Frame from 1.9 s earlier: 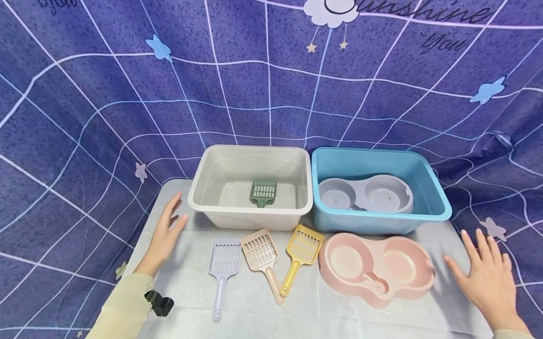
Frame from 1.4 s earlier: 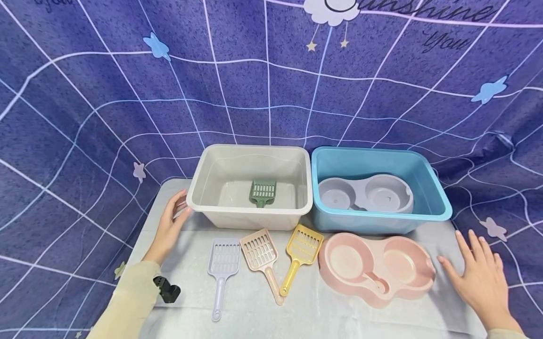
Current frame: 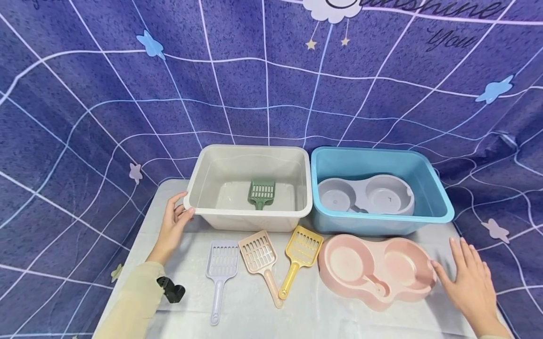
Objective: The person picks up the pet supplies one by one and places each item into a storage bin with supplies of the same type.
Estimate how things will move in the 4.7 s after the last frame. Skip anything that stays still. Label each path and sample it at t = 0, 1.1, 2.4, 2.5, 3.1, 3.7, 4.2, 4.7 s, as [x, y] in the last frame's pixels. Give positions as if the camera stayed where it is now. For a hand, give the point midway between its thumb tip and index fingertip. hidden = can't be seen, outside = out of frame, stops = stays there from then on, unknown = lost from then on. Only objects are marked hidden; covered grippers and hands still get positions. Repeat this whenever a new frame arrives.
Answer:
right hand: [438, 250] [391, 254] [323, 257] [321, 257] [308, 264] [298, 272] [295, 278] [291, 279]

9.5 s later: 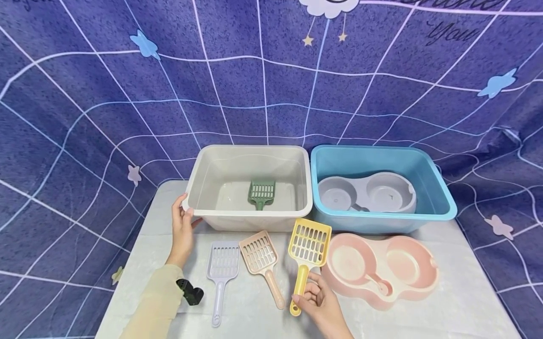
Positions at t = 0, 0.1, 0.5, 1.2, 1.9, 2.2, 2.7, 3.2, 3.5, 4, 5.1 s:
yellow litter scoop: [307, 256] [308, 256] [307, 256] [310, 260] [309, 257] [303, 252] [287, 239] [284, 224] [283, 213] [274, 202] [273, 171]
right hand: [293, 283] [293, 283] [293, 284] [296, 289] [294, 288] [289, 285] [274, 271] [272, 254] [271, 245] [265, 236] [265, 199]

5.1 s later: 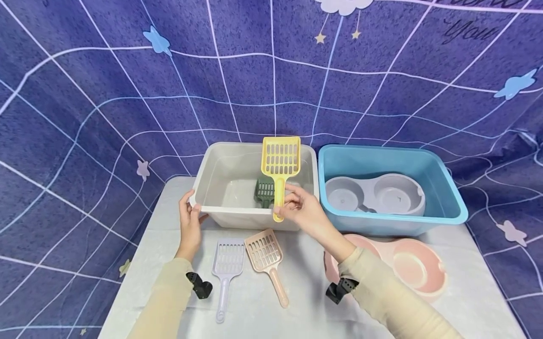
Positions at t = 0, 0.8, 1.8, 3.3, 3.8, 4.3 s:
yellow litter scoop: [281, 169] [289, 162] [293, 164] [264, 191] stops
right hand: [272, 197] [281, 186] [285, 186] [283, 191] [284, 203] [286, 217]

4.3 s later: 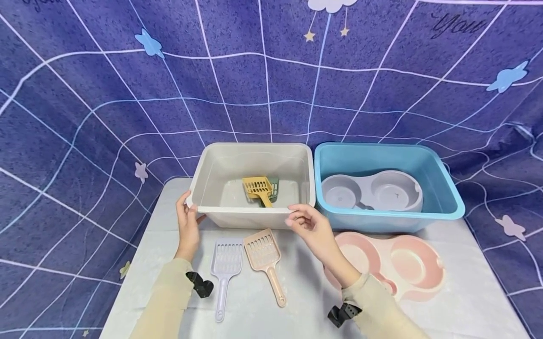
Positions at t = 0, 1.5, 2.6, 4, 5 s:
right hand: [282, 215] [279, 263] [274, 276] [268, 281] [269, 282]

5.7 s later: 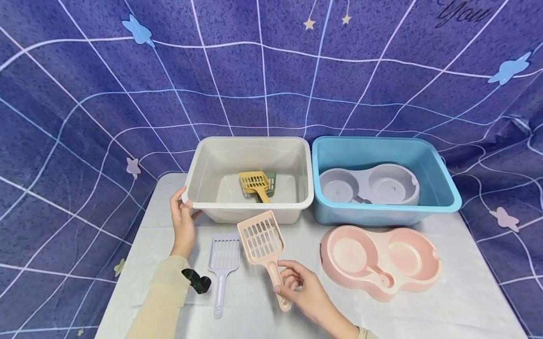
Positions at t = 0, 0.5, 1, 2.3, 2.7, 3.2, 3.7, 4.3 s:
peach litter scoop: [266, 251] [266, 244] [267, 232] [277, 187] [275, 181] [277, 174] [272, 169] [273, 166]
right hand: [270, 276] [269, 269] [271, 258] [278, 212] [276, 203] [276, 194] [272, 188] [272, 183]

